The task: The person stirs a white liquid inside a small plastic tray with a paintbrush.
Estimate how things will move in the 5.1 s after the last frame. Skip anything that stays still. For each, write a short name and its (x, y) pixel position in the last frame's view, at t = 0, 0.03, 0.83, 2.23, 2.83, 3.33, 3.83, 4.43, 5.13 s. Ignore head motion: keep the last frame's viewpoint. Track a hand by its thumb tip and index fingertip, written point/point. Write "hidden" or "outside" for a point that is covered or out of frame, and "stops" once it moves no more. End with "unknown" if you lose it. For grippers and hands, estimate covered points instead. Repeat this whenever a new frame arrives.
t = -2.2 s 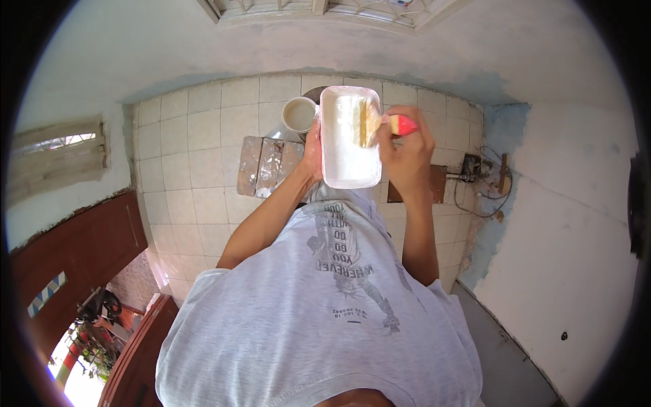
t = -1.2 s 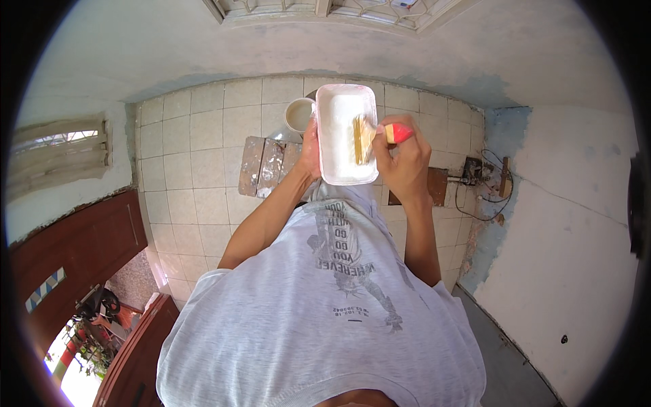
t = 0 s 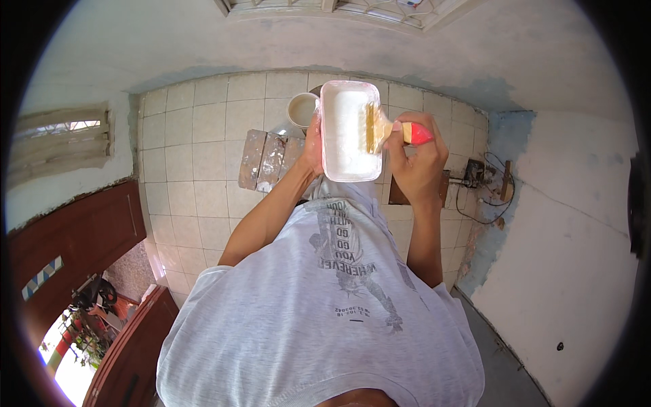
pale pink rectangular plastic tray: (351, 131) (352, 131) (349, 132) (353, 136) (353, 133) (345, 125) stops
paintbrush with red-tipped wooden handle: (393, 130) (393, 127) (367, 147) (383, 129) (371, 144) (362, 138) (354, 130) (354, 123) (367, 124)
right hand: (392, 130)/(397, 127) (394, 128)/(399, 125) (372, 142)/(375, 140) (387, 129)/(390, 127) (374, 138)/(379, 136) (365, 133)/(367, 131) (358, 126)/(361, 123) (358, 121)/(361, 118) (370, 123)/(374, 119)

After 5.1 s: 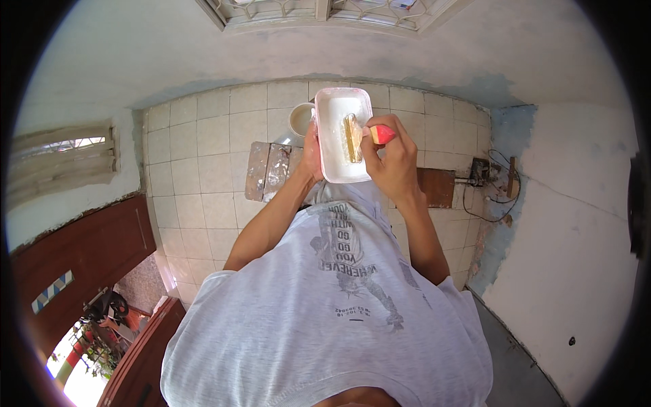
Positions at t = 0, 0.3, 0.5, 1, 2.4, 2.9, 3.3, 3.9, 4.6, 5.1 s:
paintbrush with red-tipped wooden handle: (365, 135) (369, 139) (367, 141) (362, 143) (356, 150) (359, 140) (385, 134) (367, 145) (377, 134) (350, 149)
right hand: (368, 135)/(372, 131) (372, 136)/(375, 133) (369, 139)/(372, 136) (365, 140)/(368, 137) (360, 146)/(362, 144) (362, 139)/(364, 136) (388, 135)/(391, 129) (364, 143)/(367, 138) (380, 133)/(382, 129) (352, 148)/(354, 145)

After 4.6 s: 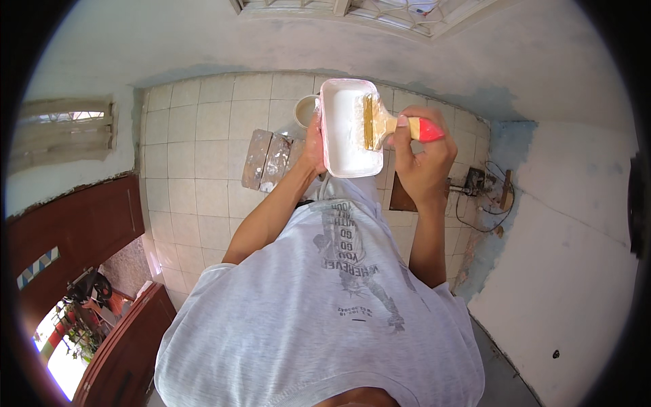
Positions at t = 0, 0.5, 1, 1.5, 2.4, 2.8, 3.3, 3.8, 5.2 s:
pale pink rectangular plastic tray: (352, 128) (351, 126) (370, 120) (401, 117) (446, 137) (449, 144) (454, 149) (451, 153) (451, 157)
paintbrush with red-tipped wooden handle: (395, 125) (364, 138) (394, 129) (435, 129) (502, 148) (484, 159) (486, 163) (502, 163) (478, 167)
left hand: (318, 105)/(354, 105) (320, 106)/(358, 106) (340, 97)/(374, 99) (377, 95)/(410, 97) (430, 114)/(448, 110) (430, 122)/(456, 121) (436, 127)/(461, 124) (434, 130)/(458, 125) (434, 137)/(456, 133)
right hand: (397, 124)/(400, 121) (366, 138)/(368, 135) (397, 126)/(401, 122) (436, 128)/(439, 126) (501, 147)/(506, 146) (483, 158)/(487, 156) (485, 162)/(490, 158) (500, 162)/(506, 160) (477, 169)/(481, 164)

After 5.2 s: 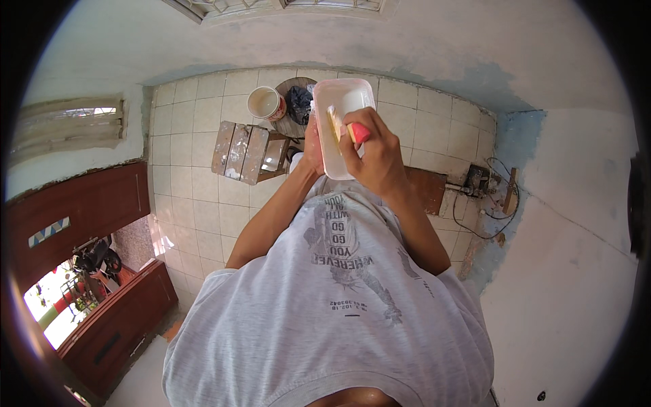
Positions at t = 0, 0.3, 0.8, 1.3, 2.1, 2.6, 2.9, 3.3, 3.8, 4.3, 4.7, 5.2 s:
pale pink rectangular plastic tray: (346, 128) (339, 129) (336, 131) (340, 135) (338, 133) (330, 128) (337, 129) (335, 127) (344, 129) (337, 120) (318, 113) (289, 107)
paintbrush with red-tipped wooden handle: (345, 129) (362, 134) (352, 146) (344, 141) (355, 131) (357, 140) (357, 110) (342, 135) (364, 110) (358, 119) (322, 125) (271, 100)
left hand: (316, 106)/(349, 98) (307, 107)/(344, 99) (305, 110)/(341, 101) (314, 117)/(345, 102) (316, 115)/(344, 101) (306, 111)/(336, 97) (304, 106)/(342, 93) (306, 108)/(338, 96) (318, 103)/(349, 91) (309, 104)/(338, 88) (284, 100)/(321, 87) (255, 93)/(283, 76)
right hand: (346, 133)/(349, 125) (360, 134)/(363, 128) (350, 143)/(352, 138) (347, 139)/(350, 134) (352, 129)/(357, 124) (357, 137)/(360, 131) (361, 108)/(365, 107) (343, 133)/(344, 129) (363, 109)/(367, 105) (355, 117)/(357, 113) (322, 128)/(322, 122) (269, 99)/(272, 96)

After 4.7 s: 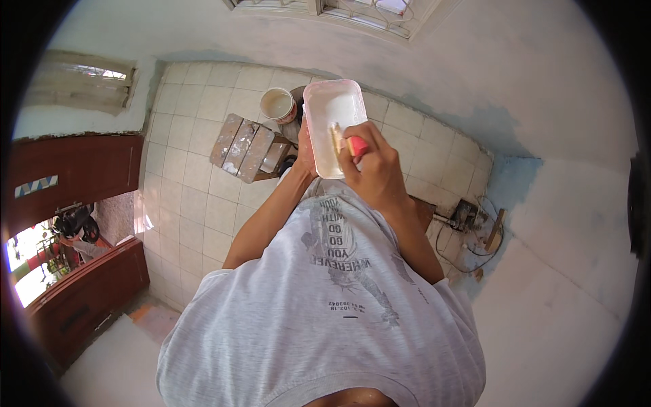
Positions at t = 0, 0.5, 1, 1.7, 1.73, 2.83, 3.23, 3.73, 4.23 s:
pale pink rectangular plastic tray: (337, 128) (311, 116) (291, 104) (263, 103) (263, 103) (261, 118) (259, 118) (258, 116) (265, 120)
paintbrush with red-tipped wooden handle: (346, 143) (300, 107) (267, 86) (227, 95) (226, 98) (218, 98) (231, 108) (223, 111) (222, 86)
left hand: (306, 109)/(345, 104) (279, 95)/(312, 85) (266, 85)/(293, 77) (243, 85)/(266, 82) (242, 85)/(267, 83) (240, 93)/(266, 93) (240, 96)/(267, 98) (237, 93)/(266, 97) (245, 95)/(274, 95)
right hand: (345, 146)/(347, 141) (299, 106)/(302, 104) (268, 86)/(269, 83) (228, 94)/(230, 92) (228, 98)/(230, 95) (222, 97)/(223, 93) (231, 107)/(232, 104) (227, 113)/(228, 106) (225, 92)/(224, 82)

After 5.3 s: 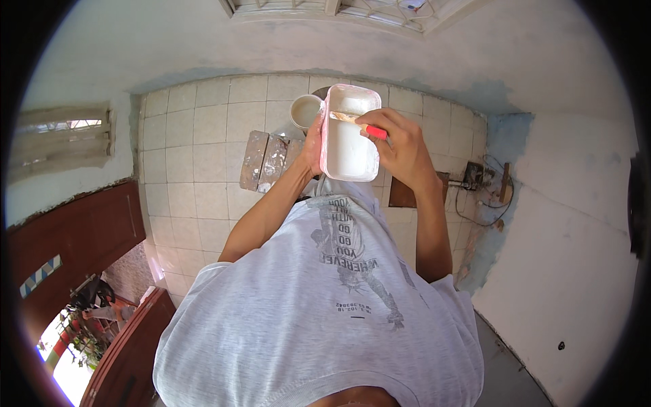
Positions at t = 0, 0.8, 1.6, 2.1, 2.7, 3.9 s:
paintbrush with red-tipped wooden handle: (357, 123) (359, 148) (383, 157) (361, 166) (363, 167) (358, 150)
right hand: (366, 132)/(362, 123) (368, 156)/(364, 147) (389, 165)/(388, 155) (368, 168)/(367, 162) (373, 169)/(368, 161) (363, 154)/(365, 143)

